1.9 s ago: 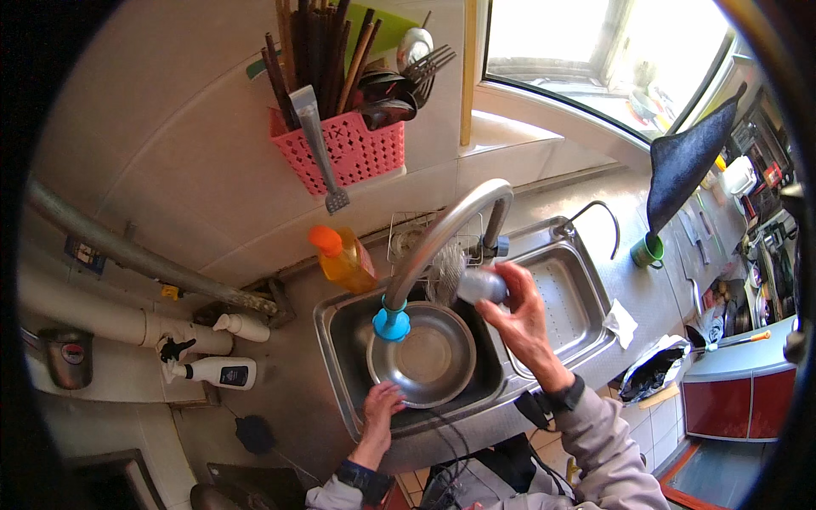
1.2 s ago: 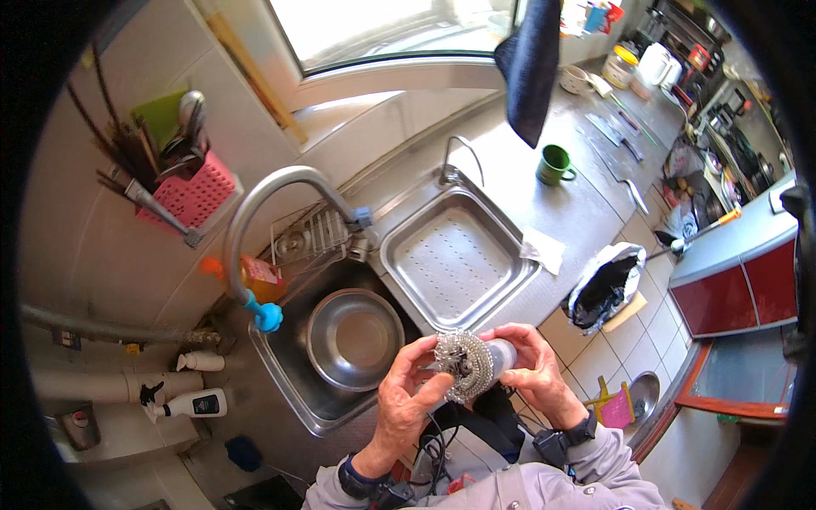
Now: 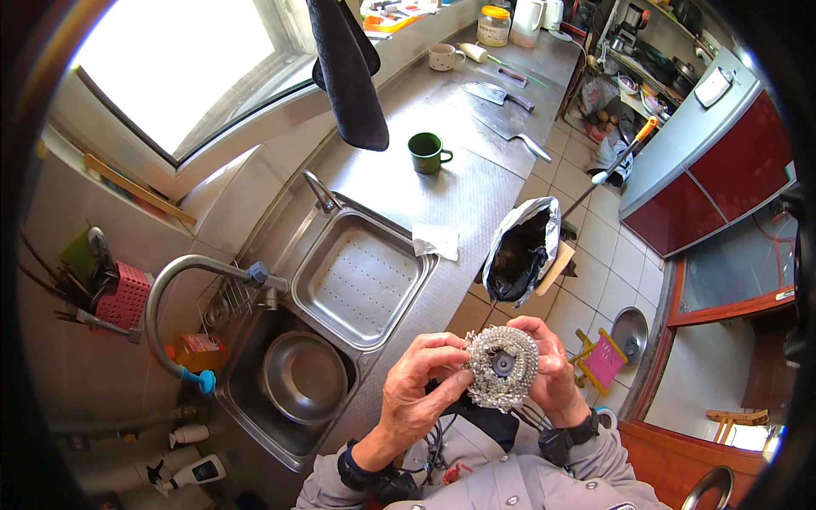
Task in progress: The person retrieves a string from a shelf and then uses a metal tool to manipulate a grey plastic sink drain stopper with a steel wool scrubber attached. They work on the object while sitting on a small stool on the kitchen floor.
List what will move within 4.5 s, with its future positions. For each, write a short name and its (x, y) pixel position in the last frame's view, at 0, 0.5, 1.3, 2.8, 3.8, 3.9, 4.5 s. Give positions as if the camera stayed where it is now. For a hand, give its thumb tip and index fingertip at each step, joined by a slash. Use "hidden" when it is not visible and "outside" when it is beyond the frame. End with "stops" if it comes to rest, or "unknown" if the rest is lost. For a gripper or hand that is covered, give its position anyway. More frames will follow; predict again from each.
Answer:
steel wool scrubber with grey plastic handle: (502, 366) (481, 356) (484, 349) (465, 347) (467, 344) (467, 344) (455, 335)
left hand: (471, 378)/(468, 350) (453, 362)/(443, 328) (455, 387)/(461, 358) (438, 374)/(436, 351) (438, 363)/(441, 342) (438, 361)/(439, 340) (441, 357)/(433, 326)
right hand: (537, 362)/(513, 322) (519, 354)/(503, 313) (515, 331)/(498, 316) (493, 374)/(499, 335) (491, 379)/(505, 327) (491, 379)/(505, 327) (468, 378)/(491, 325)

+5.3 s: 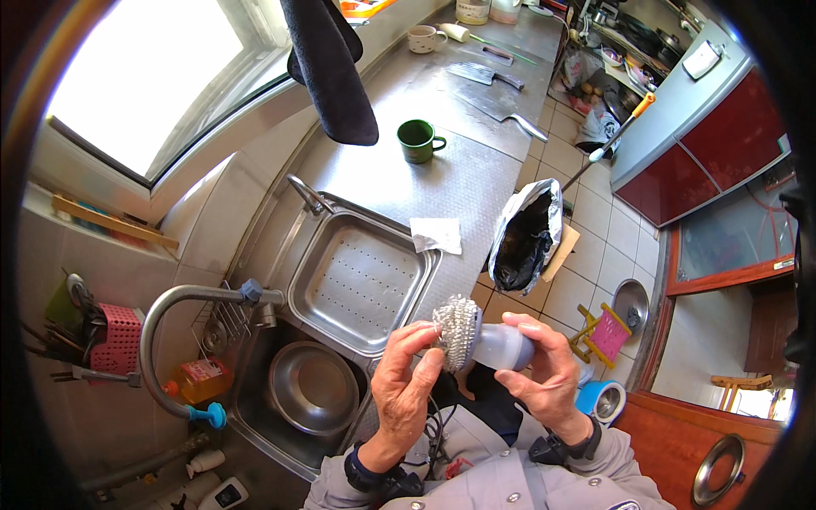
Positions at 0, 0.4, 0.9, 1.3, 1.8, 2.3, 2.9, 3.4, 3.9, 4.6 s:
steel wool scrubber with grey plastic handle: (482, 340) (488, 342) (473, 333) (436, 340) (404, 358) (399, 341) (436, 329) (596, 328) (654, 276) (678, 196)
white paper tissue: (436, 235) (436, 235) (436, 235) (436, 235) (425, 236) (433, 259) (430, 242) (430, 242) (430, 242) hidden
left hand: (436, 357)/(432, 321) (450, 357)/(445, 332) (457, 358)/(437, 328) (420, 340)/(408, 320) (388, 359)/(372, 341) (382, 344)/(373, 327) (419, 330)/(409, 307) (589, 325)/(585, 302) (654, 278)/(644, 252) (680, 199)/(670, 183)
right hand: (498, 381)/(525, 326) (511, 379)/(532, 321) (486, 373)/(509, 326) (479, 360)/(486, 329) (432, 237)/(441, 225) (446, 257)/(448, 253) (461, 256)/(467, 250) (609, 321)/(588, 299) (661, 278)/(649, 257) (681, 200)/(675, 185)

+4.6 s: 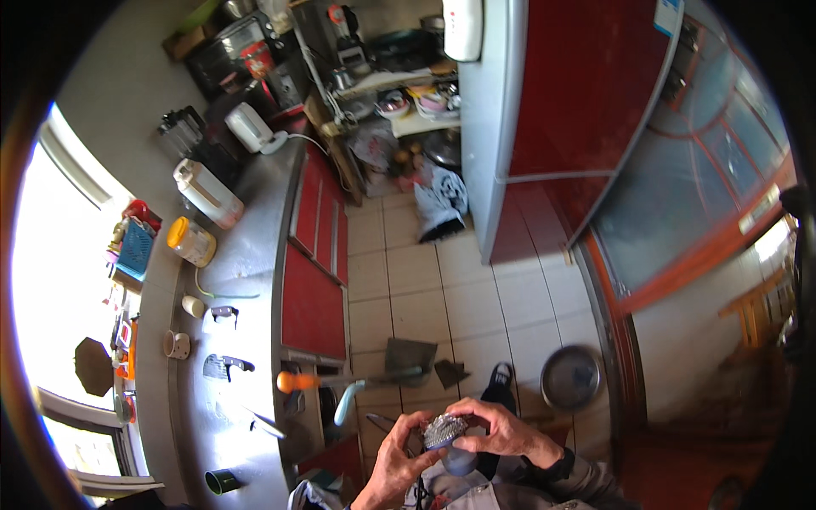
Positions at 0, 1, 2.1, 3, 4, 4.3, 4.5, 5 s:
steel wool scrubber with grey plastic handle: (450, 442) (385, 227) hidden hidden hidden hidden hidden (262, 147)
left hand: (448, 454)/(434, 423) (383, 229)/(374, 224) (270, 143)/(267, 150) (272, 130)/(270, 138) unknown
right hand: (457, 446)/(446, 416) (409, 199)/(404, 204) (316, 44)/(316, 42) (305, 23)/(307, 23) (317, 55)/(318, 54) (310, 56)/(312, 53) (312, 58)/(313, 54) (324, 56)/(325, 54)

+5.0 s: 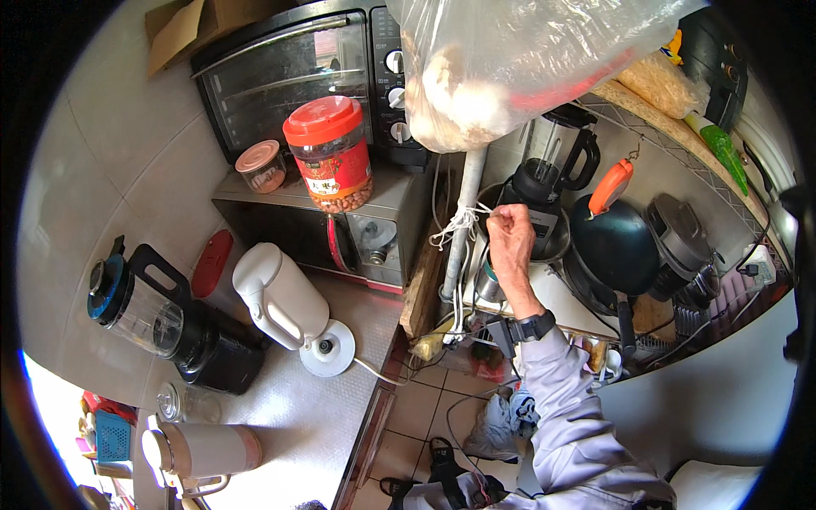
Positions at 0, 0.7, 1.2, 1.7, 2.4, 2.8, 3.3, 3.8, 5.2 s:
steel wool scrubber with grey plastic handle: (310, 505) (310, 505) (309, 502) (310, 502) (316, 504) (313, 508) outside outside outside
white string: (460, 223) (468, 216) (471, 220) (476, 224) (510, 221) (512, 249) (514, 357) (415, 458) outside
left hand: outside outside outside/(302, 507) outside/(298, 509) outside/(308, 507) outside/(308, 508) outside/(319, 506) outside outside
right hand: (489, 218)/(496, 214) (493, 206)/(496, 204) (493, 225)/(488, 222) (492, 245)/(493, 250) (559, 241)/(560, 230) (556, 282)/(552, 275) (533, 350)/(521, 349) (370, 485)/(368, 479) outside

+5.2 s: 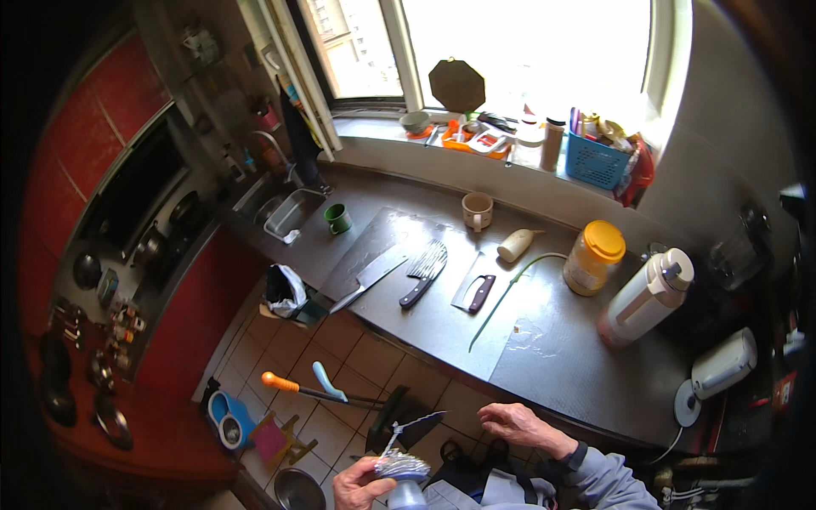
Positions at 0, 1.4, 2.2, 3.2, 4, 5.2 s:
steel wool scrubber with grey plastic handle: (404, 482) outside (234, 495) (188, 357) hidden hidden
white string: (402, 428) outside (256, 487) (211, 353) hidden hidden
long-handled broom and dustpan set: (370, 403) (339, 410) (362, 402) (368, 397) hidden hidden
casement window sash: (283, 64) (283, 64) (283, 64) (283, 64) (283, 64) (277, 81)
left hand: (391, 486)/(385, 463) outside (229, 506)/(228, 499) (182, 363)/(184, 358) (202, 297)/(207, 293) (227, 266)/(229, 264)
right hand: (485, 427)/(479, 414) (345, 400)/(354, 382) (373, 397)/(378, 390) (343, 413)/(349, 414) (328, 174)/(348, 161) (284, 185)/(300, 159)

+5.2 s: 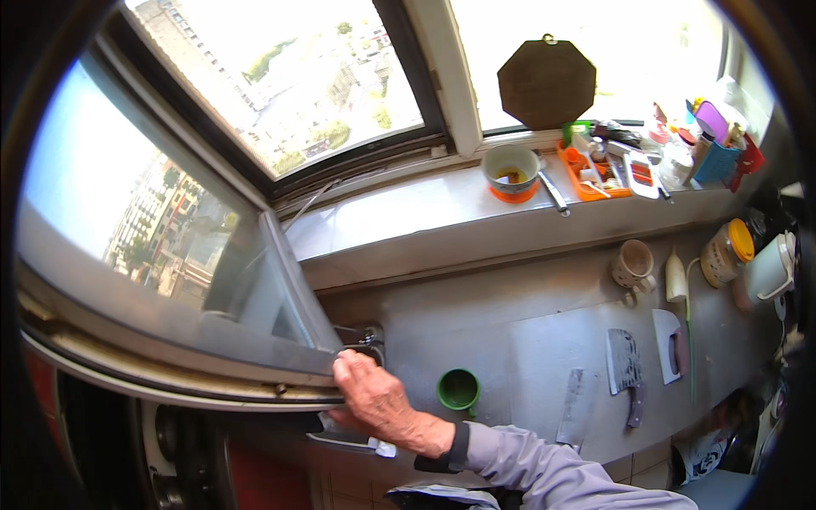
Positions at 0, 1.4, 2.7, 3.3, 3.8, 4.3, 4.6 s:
casement window sash: (159, 242) (186, 236) stops
metal Y-shaped peeler: (551, 187) (538, 174) (432, 310) (444, 307) stops
white plastic slicer with orange blades: (641, 175) (641, 175) (641, 175) (641, 175) (641, 175) (632, 175) (612, 174)
left hand: outside outside outside outside outside/(362, 505) outside/(378, 500) outside/(385, 494)
right hand: (336, 411)/(336, 359) (535, 198)/(539, 183) (451, 309)/(449, 303) (494, 295)/(495, 288) (645, 210)/(649, 207) (632, 185)/(633, 185) (609, 184)/(613, 187)

